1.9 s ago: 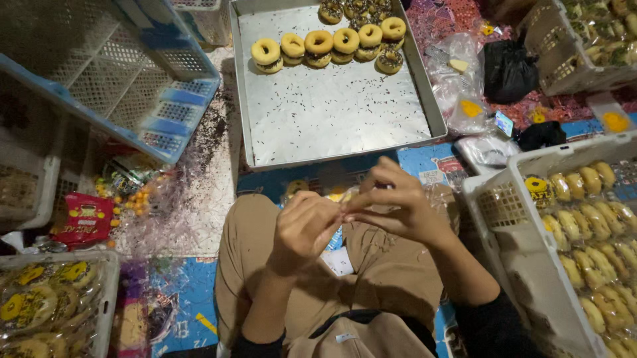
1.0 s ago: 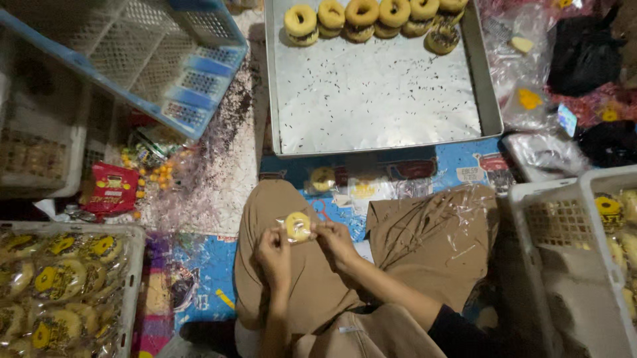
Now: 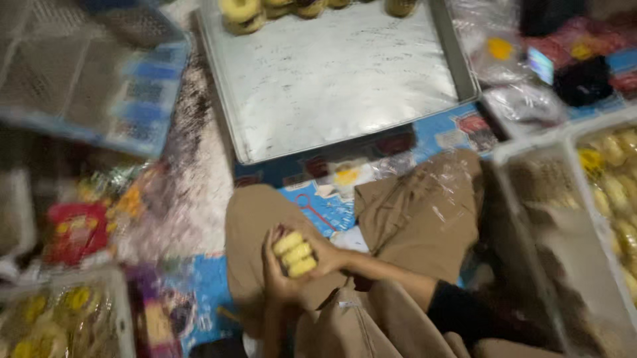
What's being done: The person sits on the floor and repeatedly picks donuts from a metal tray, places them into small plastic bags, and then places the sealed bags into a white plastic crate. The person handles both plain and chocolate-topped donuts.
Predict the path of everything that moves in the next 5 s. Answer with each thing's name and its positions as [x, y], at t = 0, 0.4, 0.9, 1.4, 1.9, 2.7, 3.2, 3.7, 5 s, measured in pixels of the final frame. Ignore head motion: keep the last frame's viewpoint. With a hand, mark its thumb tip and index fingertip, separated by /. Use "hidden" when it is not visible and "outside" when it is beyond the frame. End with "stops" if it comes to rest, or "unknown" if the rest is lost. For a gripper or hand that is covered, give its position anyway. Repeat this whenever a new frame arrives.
bagged donut: [302, 266] [525, 262] outside hidden hidden hidden hidden hidden hidden
pair of bagged donuts: [292, 248] [559, 243] outside hidden hidden hidden hidden hidden hidden
chocolate sprinkle donut: [401, 5] [401, 5] [401, 5] [401, 5] [401, 5] [401, 5] [371, 17] [357, 194] [326, 263]
clear bag with yellow logo: hidden hidden hidden hidden [345, 184] [313, 179] [266, 198] [346, 201] [334, 286]
left hand: [316, 272]/[272, 228] [392, 261]/[375, 214] [344, 204]/[356, 201] [351, 213]/[349, 204] [309, 255]/[310, 247] [282, 186]/[285, 169] [241, 194]/[251, 184] [318, 194]/[321, 169] [319, 265]/[318, 254]
right hand: [300, 279]/[285, 222] [512, 271]/[545, 225] outside unknown

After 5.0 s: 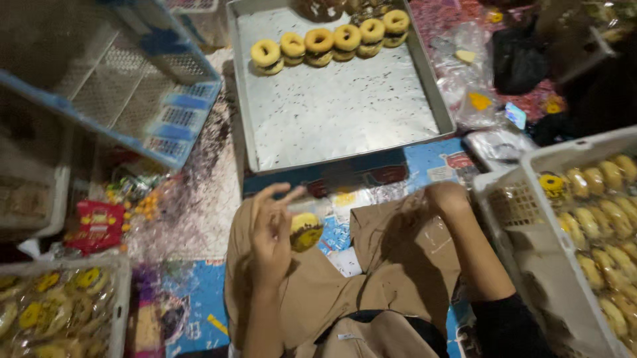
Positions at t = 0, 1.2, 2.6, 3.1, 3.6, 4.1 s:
chocolate sprinkle donut: [305, 231] [307, 196] hidden hidden hidden hidden
golden-brown sprinkle donut: [318, 41] [318, 41] [327, 174] [328, 186] [355, 197] [316, 205]
clear bag with yellow logo: [305, 231] [307, 196] hidden hidden hidden hidden
clear bag with yellow logo: hidden [337, 200] [285, 170] [319, 185] [356, 197] [318, 204]
left hand: [294, 211]/[295, 203] [321, 186]/[309, 182] [266, 169]/[273, 156] [306, 192]/[299, 173] [356, 216]/[350, 211] [315, 227]/[312, 222]
right hand: [404, 194]/[407, 175] [334, 187]/[334, 182] [330, 185]/[372, 132] [328, 204]/[335, 169] [370, 215]/[365, 202] [394, 177]/[388, 179]

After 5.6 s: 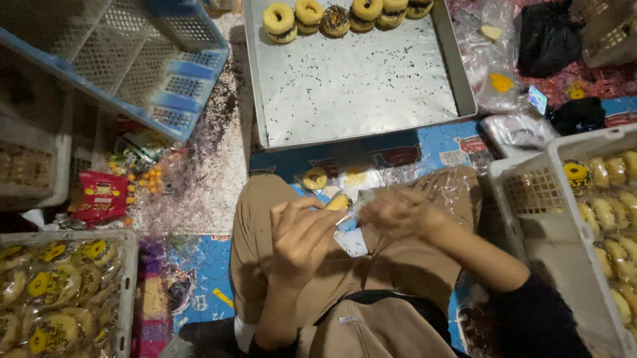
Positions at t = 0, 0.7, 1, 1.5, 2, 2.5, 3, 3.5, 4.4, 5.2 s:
golden-brown sprinkle donut: [337, 204] [300, 229] [320, 192] [321, 185] stops
yellow sprinkle donut: [366, 7] [366, 7] [366, 7] [366, 7] [366, 7] [366, 7] [330, 66] [322, 173] [363, 197] [317, 219]
clear bag with yellow logo: [337, 204] [299, 228] [319, 190] [320, 183] [315, 181] hidden hidden hidden hidden hidden
clear bag with yellow logo: hidden hidden hidden [356, 187] [380, 183] [260, 150] [257, 155] [310, 166] [362, 196] [316, 219]
left hand: [337, 220]/[335, 212] [285, 224]/[283, 231] [309, 192]/[299, 192] [333, 191]/[322, 178] [378, 183]/[379, 183] [248, 147]/[255, 144] [239, 160]/[251, 147] [294, 171]/[301, 150] [368, 226]/[362, 218] [300, 177]/[300, 182]
right hand: [376, 206]/[372, 196] [315, 231]/[316, 240] [346, 180]/[350, 179] [336, 164]/[341, 161] [380, 198]/[375, 188] [340, 61]/[347, 36] [331, 79]/[344, 40] [335, 191]/[350, 139] [380, 226]/[377, 212] [343, 204]/[335, 184]

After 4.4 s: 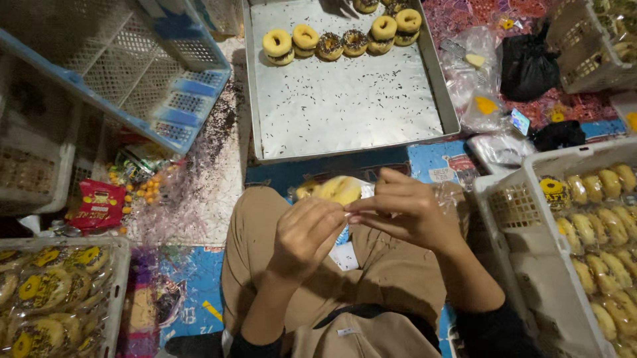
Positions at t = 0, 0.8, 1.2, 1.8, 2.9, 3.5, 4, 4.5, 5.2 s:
yellow sprinkle donut: [339, 191] [302, 219] [279, 225] [369, 208] hidden hidden [584, 241] stops
yellow sprinkle donut: [384, 28] [384, 28] [384, 28] [384, 28] [384, 28] [384, 28] [384, 28] [383, 29] [344, 171]
clear bag with yellow logo: [339, 191] [302, 219] [279, 225] [369, 207] hidden hidden hidden hidden hidden
clear bag with yellow logo: hidden hidden hidden hidden [351, 184] [348, 196] [413, 172] [242, 175] [289, 154]
left hand: [346, 219]/[339, 211] [286, 178]/[286, 183] [268, 231]/[266, 236] [319, 204]/[324, 185] [349, 230]/[349, 225] [304, 233]/[305, 230] [411, 216]/[413, 192] [222, 168]/[233, 163] [275, 154]/[286, 140]
right hand: [357, 220]/[354, 206] [328, 205]/[320, 187] [296, 240]/[301, 230] [372, 211]/[376, 190] [535, 213]/[552, 195] [331, 174]/[334, 169] [394, 202]/[404, 176] [376, 40]/[364, 27] [346, 173]/[373, 127]

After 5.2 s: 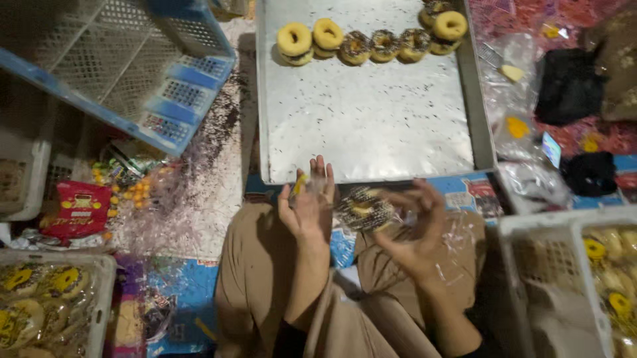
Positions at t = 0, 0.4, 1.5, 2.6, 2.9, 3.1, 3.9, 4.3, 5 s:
golden-brown sprinkle donut: [318, 211] [318, 211] [318, 211] [318, 211] [318, 211] [315, 220] [447, 307] hidden hidden
yellow sprinkle donut: [364, 210] [349, 236] hidden [297, 273] [316, 242] [356, 217] [465, 337] outside outside
clear bag with yellow logo: [304, 187] [337, 232] hidden [297, 273] [316, 242] [356, 217] hidden hidden hidden
left hand: [286, 186]/[302, 172] [335, 224]/[330, 195] [387, 333]/[386, 328] [279, 273]/[274, 278] [300, 238]/[292, 240] [308, 209]/[299, 211] [416, 306]/[435, 242] [371, 254]/[383, 238] [323, 222]/[337, 225]
right hand: [372, 226]/[413, 179] [357, 267]/[394, 238] [408, 340]/[408, 330] [313, 277]/[316, 286] [354, 225]/[354, 221] [364, 216]/[365, 211] [467, 350]/[468, 302] outside [617, 310]/[619, 301]

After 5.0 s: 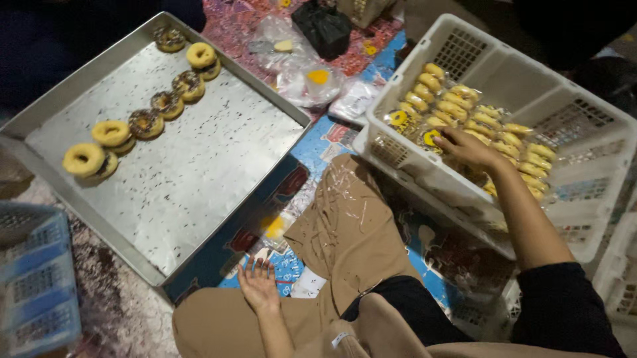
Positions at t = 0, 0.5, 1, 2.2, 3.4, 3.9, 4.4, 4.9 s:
yellow sprinkle donut: [487, 160] [477, 168] stops
yellow sprinkle donut: [84, 159] [84, 159] [84, 159] [84, 159] [221, 280] [243, 274] [261, 252] [278, 263]
clear bag with yellow logo: [275, 228] [275, 228] [266, 231] [131, 315] [176, 318] [201, 305] [254, 268] [277, 275]
left hand: [237, 267]/[252, 258] [242, 276]/[252, 266] [250, 272]/[258, 266] [106, 329]/[109, 318] outside/[163, 299] [212, 318]/[191, 273] [221, 295]/[208, 281] [288, 300]/[276, 304]
right hand: [434, 139]/[436, 130] [286, 217]/[283, 210] [249, 225]/[242, 216] [104, 207]/[59, 190] [238, 302]/[226, 233] [257, 300]/[255, 242] [266, 282]/[260, 252] [294, 292]/[281, 284]

